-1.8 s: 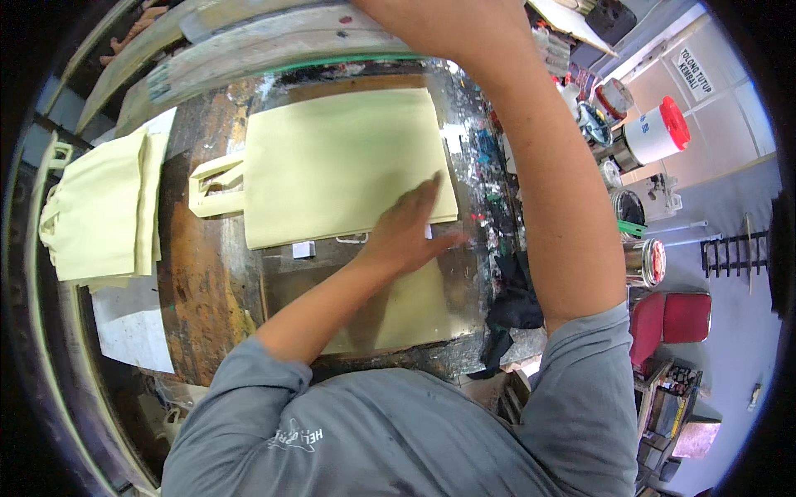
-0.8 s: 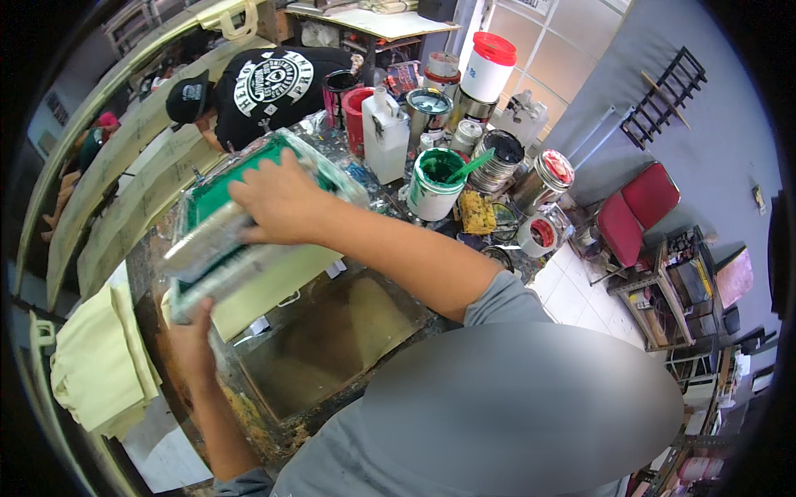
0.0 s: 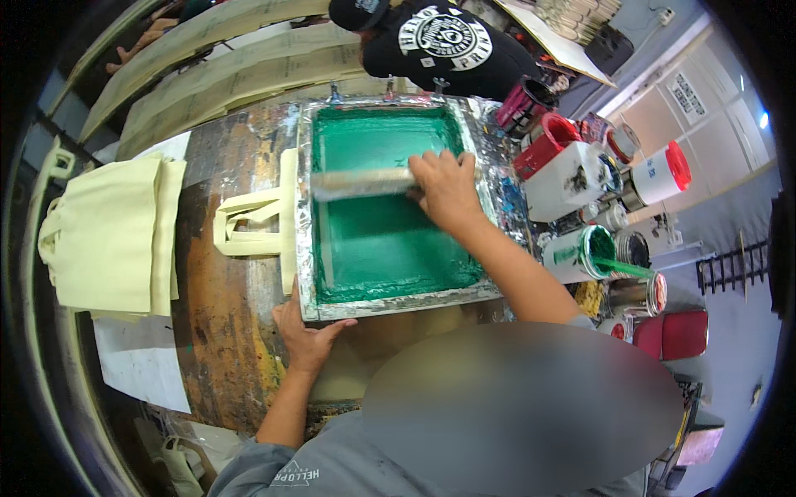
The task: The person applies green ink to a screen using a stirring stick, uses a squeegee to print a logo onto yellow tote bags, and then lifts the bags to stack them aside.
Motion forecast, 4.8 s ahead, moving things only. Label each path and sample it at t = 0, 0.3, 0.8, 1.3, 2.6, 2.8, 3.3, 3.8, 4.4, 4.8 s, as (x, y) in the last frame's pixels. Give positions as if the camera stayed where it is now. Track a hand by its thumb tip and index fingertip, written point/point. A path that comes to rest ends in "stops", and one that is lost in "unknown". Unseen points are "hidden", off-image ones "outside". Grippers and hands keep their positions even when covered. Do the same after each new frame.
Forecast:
screen printing frame with green ink: (392, 209) (397, 206) (396, 204) (396, 204) (351, 132) (361, 119) (388, 120) (405, 118) (419, 209) (400, 208)
wooden squeegee: (388, 183) (380, 114) (379, 106) (390, 218) (379, 63) (392, 50) (397, 55) (393, 57) (400, 211) (398, 243)
yellow tote bag: (286, 221) (286, 221) (286, 221) (286, 221) (381, 205) (375, 202) (149, 210) (195, 250) stops
yellow tote bag: hidden hidden hidden hidden (386, 271) (386, 271) (386, 271) (384, 213) (288, 215) (288, 215)
left hand: (354, 324)/(297, 276) (341, 314)/(281, 265) (376, 109)/(340, 103) (386, 233)/(348, 222) (297, 246)/(280, 248) (269, 197)/(265, 198) (59, 211)/(45, 212) (437, 312)/(420, 257) (340, 298)/(303, 259) (337, 317)/(292, 279)
right hand: (414, 192)/(414, 168) (411, 127)/(402, 99) (405, 117)/(400, 93) (429, 230)/(421, 204) (434, 65)/(490, 75) (435, 51)/(483, 58) (430, 50)/(481, 53) (423, 27)/(485, 63) (432, 235)/(439, 195) (418, 249)/(419, 223)

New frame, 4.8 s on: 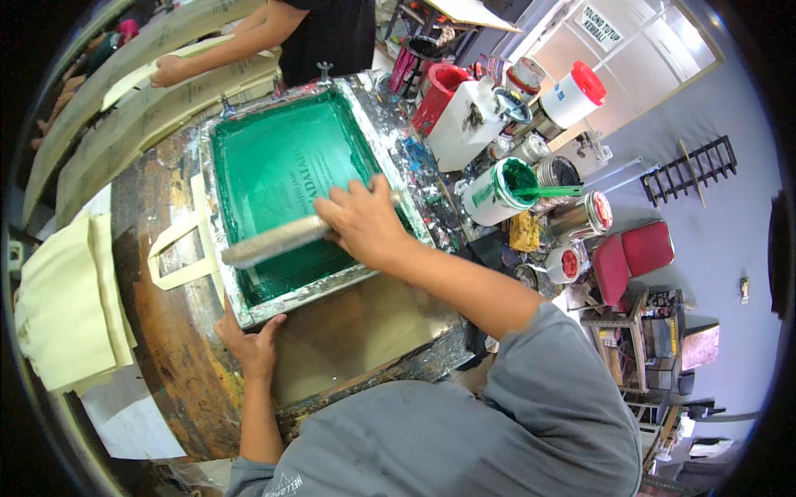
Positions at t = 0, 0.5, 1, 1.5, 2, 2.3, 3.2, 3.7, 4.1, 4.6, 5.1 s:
screen printing frame with green ink: (305, 196) (299, 194) (293, 197) (293, 197) (286, 176) (249, 148) (247, 117) (250, 124) (247, 121) (249, 105) (257, 110)
wooden squeegee: (311, 230) (268, 112) (273, 135) (308, 236) (295, 204) (230, 89) (233, 55) (245, 62) (241, 67) (238, 51) (242, 51)
yellow tote bag: (203, 236) (203, 236) (203, 236) (203, 236) (203, 236) (299, 211) (90, 228) (126, 210) (126, 210) (126, 210) hidden
yellow tote bag: hidden hidden hidden hidden hidden hidden hidden (58, 317) (58, 305) (53, 297) (256, 208)
left hand: (280, 319)/(227, 294) (268, 303)/(202, 265) (268, 143)/(235, 148) (301, 263)/(260, 247) (242, 279)/(201, 256) (243, 291)/(228, 267) unknown
right hand: (333, 230)/(324, 204) (299, 116)/(286, 89) (306, 141)/(297, 119) (347, 239)/(337, 216) (311, 216)/(347, 176) (254, 66)/(335, 62) (279, 29)/(337, 24) (277, 45)/(345, 42) (272, 47)/(341, 43) (262, 33)/(330, 28) (246, 28)/(325, 34)

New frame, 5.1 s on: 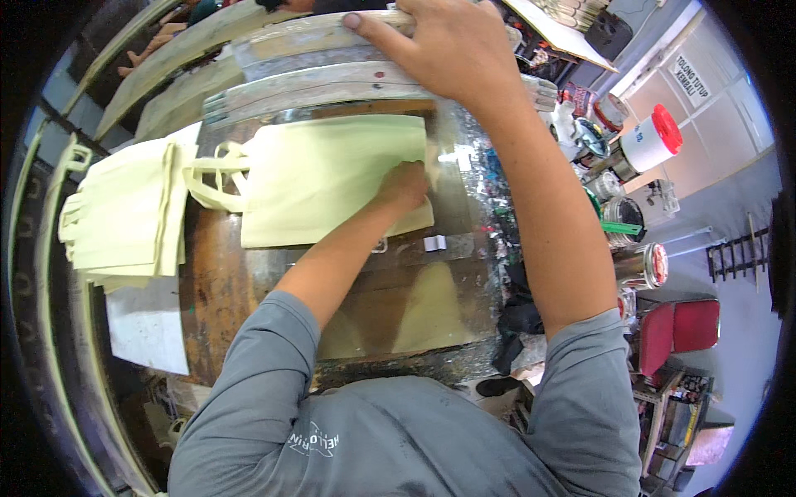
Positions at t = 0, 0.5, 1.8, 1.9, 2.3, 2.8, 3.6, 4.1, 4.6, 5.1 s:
screen printing frame with green ink: (354, 87) (347, 81) (379, 170) (383, 171) (382, 179) (374, 171) (374, 171) (366, 151) (320, 103) (327, 101)
wooden squeegee: (348, 35) (329, 40) (378, 177) (383, 221) (371, 128) (355, 89) (369, 206) (368, 183) (322, 58) (341, 55)
yellow tote bag: (336, 178) (372, 179) (274, 185) (274, 185) (274, 185) (274, 185) (274, 185) (274, 185) (363, 177) (249, 166)
left hand: (418, 185)/(416, 178) (385, 148)/(380, 112) (331, 267)/(293, 227) (336, 276)/(293, 236) (339, 288)/(290, 242) (351, 100)/(325, 76) (359, 225)/(326, 203) (309, 242)/(273, 204) (292, 225)/(290, 220) (135, 192)/(137, 184)
right hand: (354, 16)/(422, 35) (348, 8)/(410, 40) (411, 206)/(422, 167) (410, 230)/(417, 198) (391, 141)/(395, 119) (383, 103)/(381, 79) (405, 220)/(408, 195) (375, 201)/(422, 173) (359, 49)/(424, 48) (355, 56)/(414, 43)

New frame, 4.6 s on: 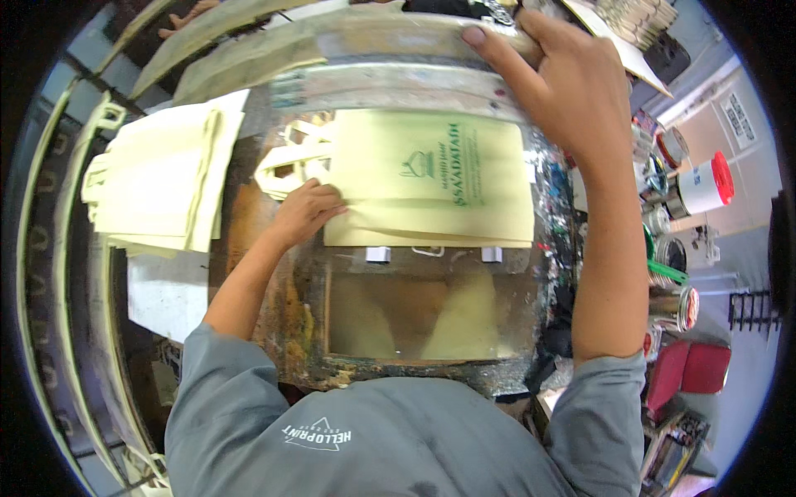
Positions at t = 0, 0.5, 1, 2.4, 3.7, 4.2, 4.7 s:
screen printing frame with green ink: (404, 89) (415, 90) (437, 67) (445, 172) (444, 170) (452, 152) (431, 80)
wooden squeegee: (417, 40) (441, 41) (436, 18) (434, 91) (434, 208) (448, 178) (437, 23)
yellow tote bag: (429, 174) (305, 146) (259, 131) (259, 131) hidden hidden hidden
yellow tote bag: (417, 239) (417, 239) (431, 181) (340, 165) (340, 165) (340, 165) (435, 172)
left hand: (341, 211)/(339, 205) (169, 160)/(171, 152) (466, 271)/(469, 220) (381, 283)/(331, 228) (430, 228)/(402, 191) (357, 211)/(320, 172) (341, 217)/(340, 211)
right hand: (468, 40)/(529, 53) (464, 47)/(519, 45) outside/(525, 46) (458, 103)/(456, 78) (461, 229)/(471, 200) (472, 200)/(499, 175) (466, 16)/(532, 54)

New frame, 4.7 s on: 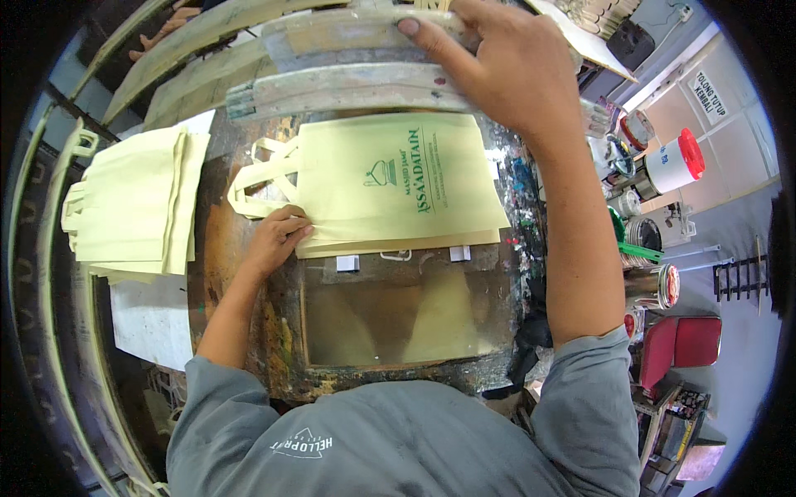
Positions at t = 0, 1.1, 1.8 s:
screen printing frame with green ink: (379, 89) (380, 80) (417, 170)
wooden squeegee: (379, 35) (377, 34) (400, 178)
yellow tote bag: (398, 178) (196, 209) (196, 209)
yellow tote bag: (404, 245) (396, 187) (297, 157)
left hand: (310, 230)/(309, 224) (446, 283)/(434, 222) (345, 256)/(313, 217)
right hand: (405, 24)/(475, 53) (398, 17)/(469, 45) (436, 192)/(438, 152)

